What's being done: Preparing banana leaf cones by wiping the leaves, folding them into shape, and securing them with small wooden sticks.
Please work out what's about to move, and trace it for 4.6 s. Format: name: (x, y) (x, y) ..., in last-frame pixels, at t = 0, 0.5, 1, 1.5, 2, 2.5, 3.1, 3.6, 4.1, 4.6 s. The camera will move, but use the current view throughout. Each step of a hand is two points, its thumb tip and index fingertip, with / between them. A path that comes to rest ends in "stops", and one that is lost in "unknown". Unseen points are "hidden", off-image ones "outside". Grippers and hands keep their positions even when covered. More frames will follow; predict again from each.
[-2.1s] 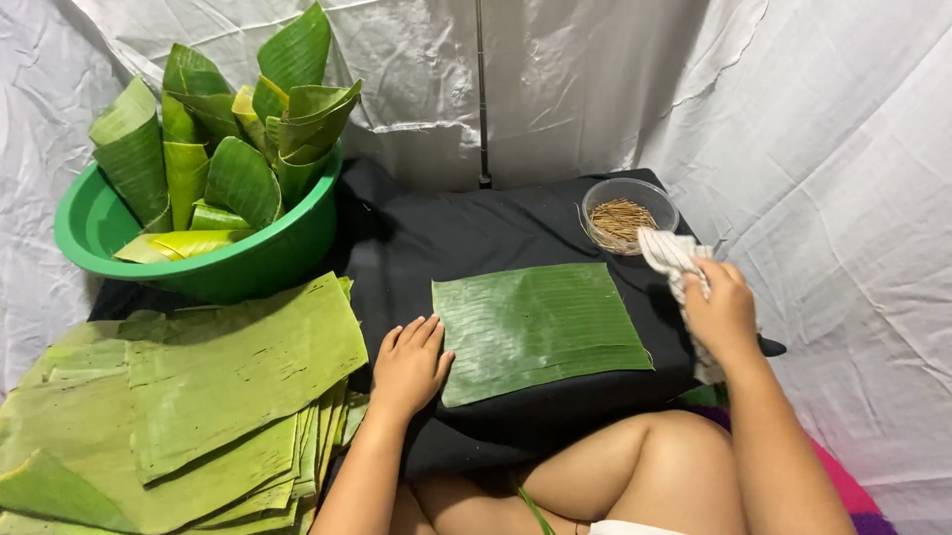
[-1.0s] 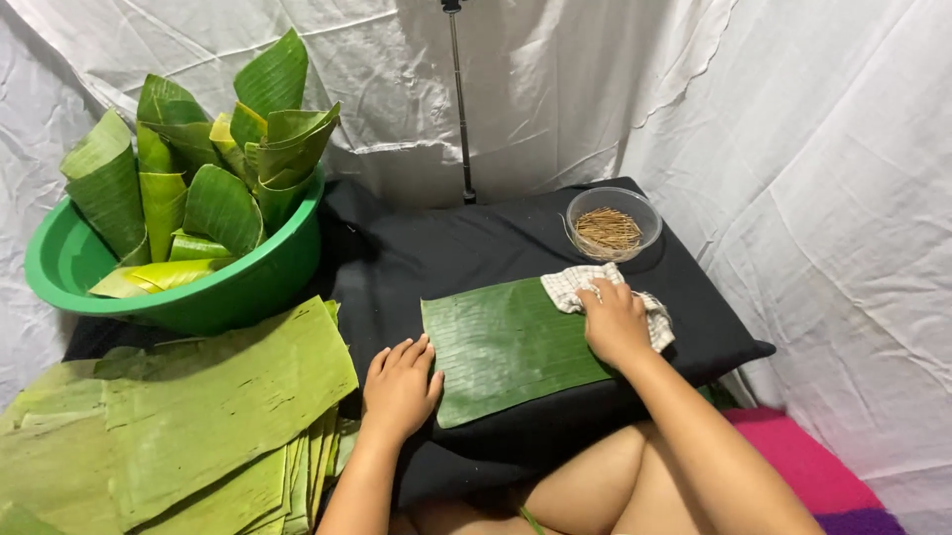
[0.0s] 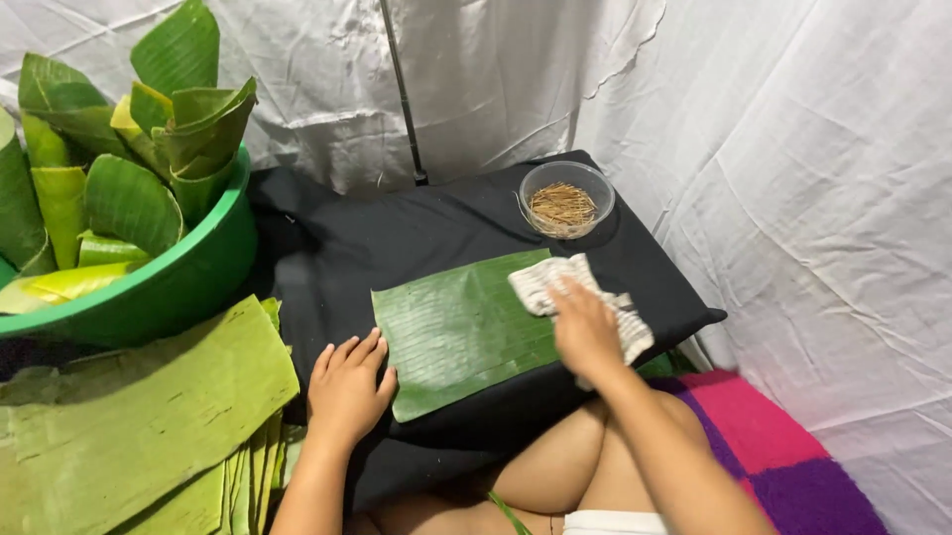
white checkered cloth: (580, 305) (494, 303) (480, 294) (427, 310) (496, 280) (438, 313) (563, 297) (419, 348) (563, 305) (429, 341)
left hand: (393, 371)/(385, 342) (394, 371)/(383, 345) (389, 370)/(380, 346) (402, 373)/(385, 349) (401, 374)/(385, 345) (399, 375)/(385, 355) (404, 379)/(385, 348) (374, 384)/(380, 352) (386, 371)/(381, 345) (390, 369)/(385, 349)
right hand: (563, 319)/(548, 285) (495, 314)/(479, 299) (448, 324)/(452, 291) (391, 344)/(392, 314) (461, 299)/(466, 271) (399, 346)/(406, 313) (538, 316)/(534, 285) (395, 382)/(390, 353) (542, 317)/(537, 287) (421, 341)/(415, 316)

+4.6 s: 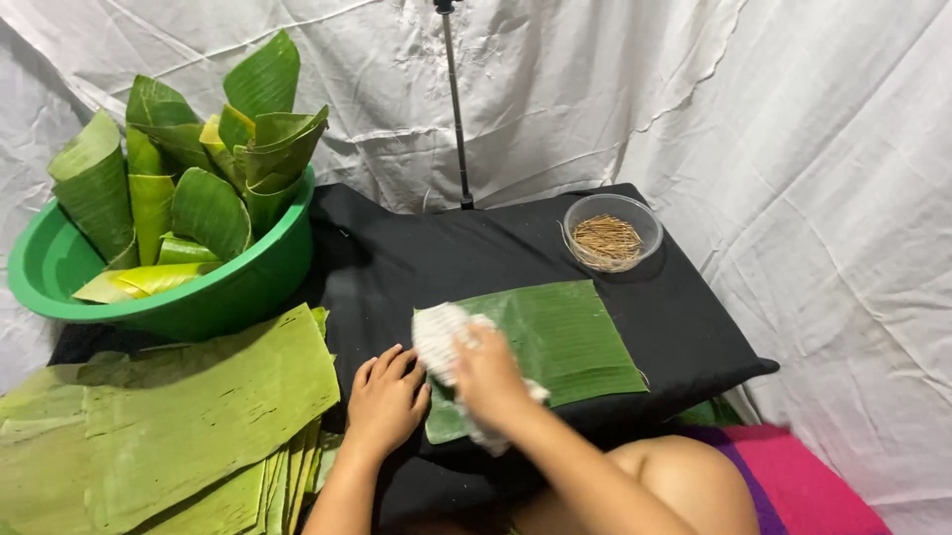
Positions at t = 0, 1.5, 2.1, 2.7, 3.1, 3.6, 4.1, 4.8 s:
white checkered cloth: (467, 363) (588, 320) (508, 291) (446, 362) (450, 347) (544, 333) (460, 353) (488, 342)
left hand: (427, 387)/(424, 366) (420, 394)/(423, 372) (429, 394)/(420, 368) (412, 396)/(407, 395) (483, 365)/(451, 336) (575, 357)/(548, 327) (487, 372)/(458, 342) (514, 361)/(488, 333)
right hand: (459, 362)/(456, 336) (563, 315)/(569, 300) (501, 315)/(499, 286) (466, 357)/(450, 336) (586, 345)/(576, 325) stops

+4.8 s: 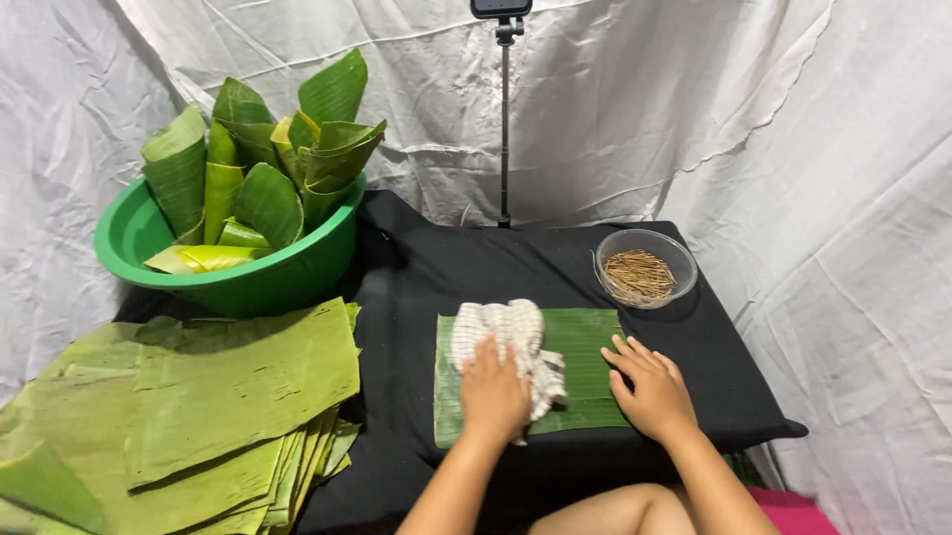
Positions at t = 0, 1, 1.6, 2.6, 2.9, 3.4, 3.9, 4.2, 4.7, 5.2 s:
white checkered cloth: (506, 355) (484, 348) (577, 359) (577, 358) (533, 363) (492, 338) (564, 343) (480, 370) (527, 368) (551, 378)
left hand: (529, 378)/(507, 347) (505, 369)/(484, 334) (601, 397)/(587, 357) (605, 394)/(587, 352) (557, 387)/(535, 348) (522, 355)/(495, 324) (584, 372)/(574, 335) (504, 400)/(490, 359) (547, 399)/(533, 359) (576, 417)/(562, 372)

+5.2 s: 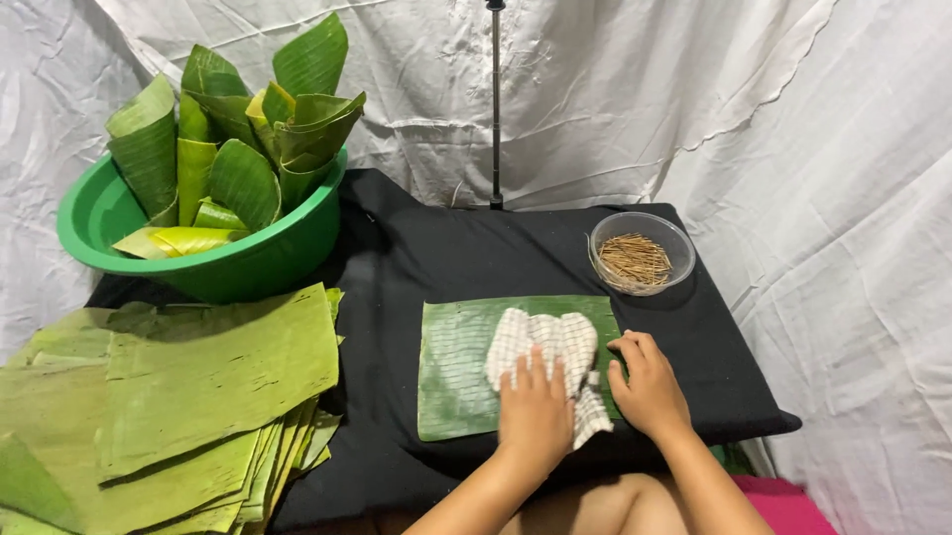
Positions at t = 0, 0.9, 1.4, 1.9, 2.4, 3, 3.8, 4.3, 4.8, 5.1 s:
rectangular banana leaf piece: (518, 364) (518, 364) (518, 364) (518, 364) (518, 364) (530, 340) (518, 357) stops
white checkered cloth: (547, 364) (540, 331) (567, 352) (606, 343) (686, 346) (686, 346) (671, 343) (615, 332) (481, 363) (532, 350)
left hand: (573, 404)/(559, 358) (566, 359)/(549, 320) (468, 383)/(460, 356) (463, 402)/(451, 362) (452, 443)/(454, 396) (408, 348)/(419, 336) (441, 367)/(437, 333) (439, 395)/(433, 363) (428, 383)/(429, 365) (429, 390)/(430, 368)
right hand: (614, 364)/(611, 347) (615, 366)/(608, 349) (629, 348)/(618, 327) (567, 352)/(566, 324) (641, 393)/(638, 367) (651, 342)/(649, 330) (663, 313)/(658, 301) (626, 315)/(628, 285) (425, 363)/(421, 332) (478, 340)/(484, 311)

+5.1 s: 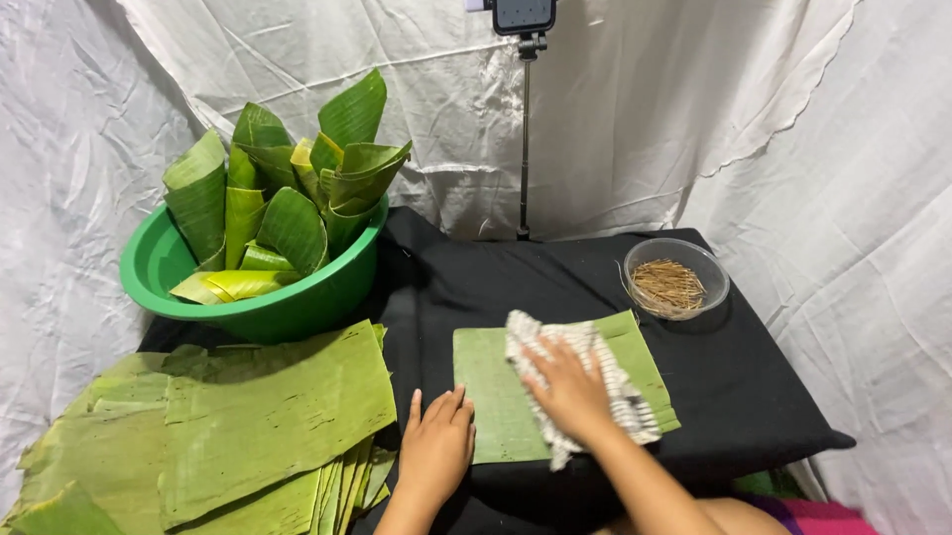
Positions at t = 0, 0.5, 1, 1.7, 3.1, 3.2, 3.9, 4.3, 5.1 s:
white checkered cloth: (574, 383) (572, 391) (566, 372) (525, 398) (616, 381) (636, 382) (550, 373) (646, 380) (565, 393)
left hand: (470, 428)/(470, 405) (471, 429)/(472, 405) (470, 430)/(472, 409) (474, 423)/(475, 402) (471, 425)/(469, 416) (473, 425)/(472, 417) (468, 427)/(467, 420) (472, 426)/(470, 420) (597, 415)/(575, 370)
right hand: (519, 375)/(522, 346) (516, 382)/(520, 350) (520, 359)/(519, 334) (475, 394)/(474, 363) (563, 371)/(566, 344) (582, 369)/(588, 341) (499, 369)/(500, 341) (609, 366)/(598, 343) (650, 404)/(632, 383)

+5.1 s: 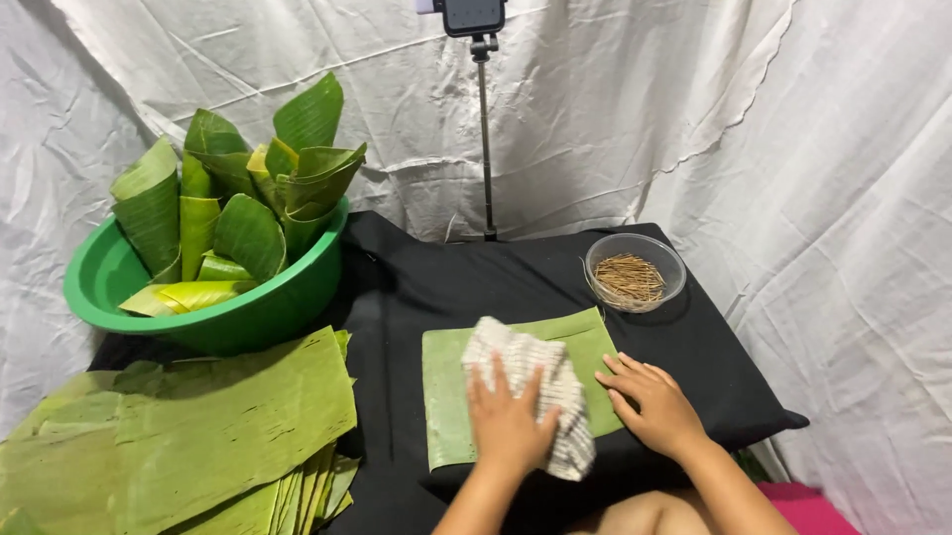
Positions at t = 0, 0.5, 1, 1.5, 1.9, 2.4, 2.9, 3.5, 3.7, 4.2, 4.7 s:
white checkered cloth: (528, 389) (477, 390) (577, 376) (482, 387) (568, 377) (514, 386) (566, 427) (580, 433) (670, 407) (704, 367) (704, 367)
left hand: (560, 410)/(539, 367) (488, 397)/(469, 366) (598, 388)/(577, 355) (493, 397)/(474, 366) (575, 388)/(567, 348) (523, 397)/(513, 363) (574, 443)/(569, 410) (484, 437)/(464, 398) (484, 445)/(460, 401) (454, 402)/(431, 376) (453, 391)/(455, 376)
right hand: (612, 396)/(596, 377) (614, 399)/(596, 381) (619, 404)/(608, 376) (618, 395)/(612, 390) (620, 399)/(613, 391) (623, 398)/(619, 391) (627, 395)/(620, 393) (570, 423)/(565, 402) (667, 389)/(647, 372) (603, 365)/(618, 338) (605, 356)/(605, 342)

